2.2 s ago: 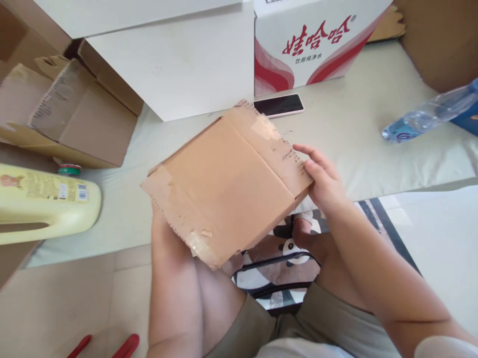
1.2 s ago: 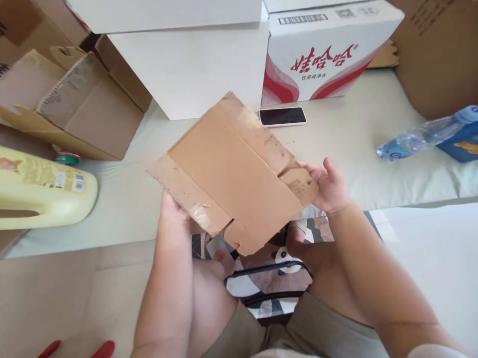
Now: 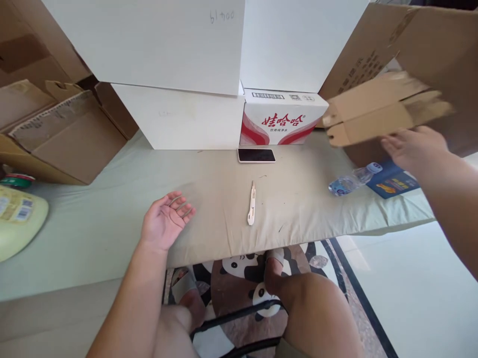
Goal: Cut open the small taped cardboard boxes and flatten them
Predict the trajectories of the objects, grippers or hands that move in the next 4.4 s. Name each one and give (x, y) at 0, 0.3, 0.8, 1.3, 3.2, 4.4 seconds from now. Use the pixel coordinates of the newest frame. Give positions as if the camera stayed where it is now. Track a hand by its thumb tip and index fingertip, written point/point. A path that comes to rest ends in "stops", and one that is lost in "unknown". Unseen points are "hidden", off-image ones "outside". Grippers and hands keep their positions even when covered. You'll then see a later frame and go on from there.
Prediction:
small brown cardboard box: (56, 134) (56, 134) (56, 134) (68, 148) (202, 190) (200, 213)
left hand: (171, 197)/(176, 195) (163, 200)/(170, 196) (97, 216)/(96, 217) (56, 233)/(59, 234) (149, 198)/(163, 198) (163, 205)/(158, 196)
right hand: (387, 129)/(396, 131) (309, 140)/(315, 141) (138, 173)/(136, 159) (47, 165)/(52, 148) (244, 217)/(233, 192) (252, 211)/(249, 197)

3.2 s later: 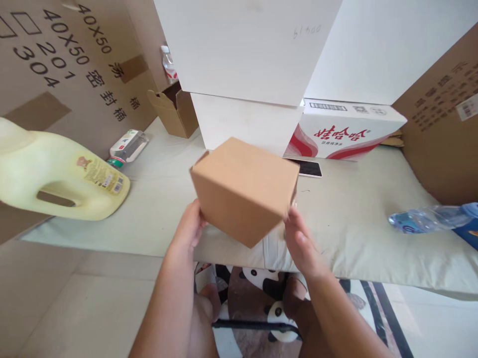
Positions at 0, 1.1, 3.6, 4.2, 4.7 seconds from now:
small brown cardboard box: (245, 191) (238, 213) (257, 212) (263, 208) (268, 203)
white utility knife: hidden (292, 213) hidden (326, 223) hidden
left hand: (205, 191)/(214, 193) (215, 200)/(211, 191) (236, 204)/(231, 198) unknown

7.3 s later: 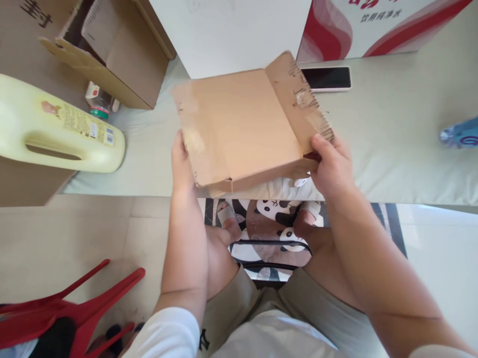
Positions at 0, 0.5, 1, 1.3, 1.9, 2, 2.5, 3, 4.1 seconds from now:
small brown cardboard box: (250, 127) (248, 141) (242, 125) (254, 119) hidden hidden hidden hidden hidden
right hand: (312, 133)/(307, 138) (330, 148)/(318, 151) (348, 139)/(332, 136) (325, 149)/(320, 158) unknown

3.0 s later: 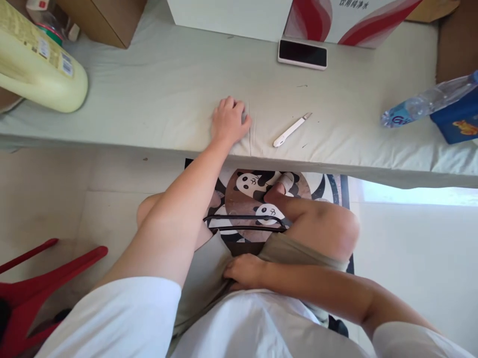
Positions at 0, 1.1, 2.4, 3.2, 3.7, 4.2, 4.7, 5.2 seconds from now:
small brown cardboard box: (105, 20) (105, 20) (105, 20) (231, 100) (262, 103) (251, 85) (247, 99) (220, 82)
left hand: (246, 116)/(248, 112) (250, 115)/(251, 115) (119, 86)/(123, 89) (145, 50)/(162, 49) (199, 48)/(212, 60) (178, 48)/(176, 43) (203, 65)/(205, 52) (155, 63)/(172, 57)

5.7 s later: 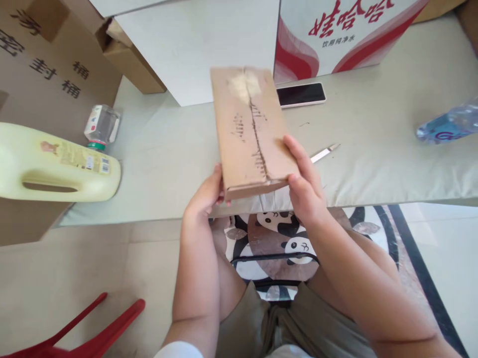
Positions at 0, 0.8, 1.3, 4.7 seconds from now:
small brown cardboard box: (250, 131) (242, 170) (252, 177) hidden
white utility knife: (322, 154) (313, 161) (312, 127) (296, 178)
left hand: (239, 175)/(239, 185) (204, 159)/(197, 142) (216, 162)/(213, 145) unknown
right hand: (290, 175)/(278, 144) (297, 163)/(296, 156) (311, 153)/(315, 154) (291, 182)/(279, 178)

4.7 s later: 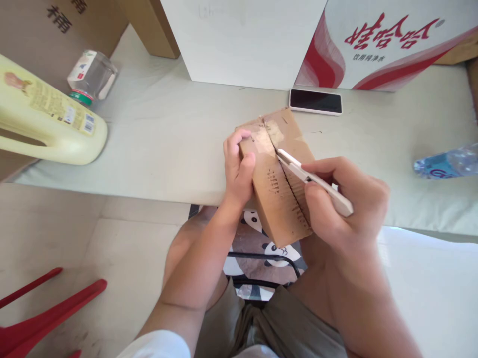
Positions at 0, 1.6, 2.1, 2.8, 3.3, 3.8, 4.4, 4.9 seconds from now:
small brown cardboard box: hidden (264, 156) (269, 152) (240, 140) (278, 160) hidden hidden hidden
white utility knife: (315, 182) hidden hidden hidden hidden (293, 162) (293, 162) hidden
right hand: (310, 185)/(298, 179) (331, 181)/(296, 171) (316, 171)/(307, 169) (320, 161)/(323, 151) (372, 164)/(358, 176) unknown

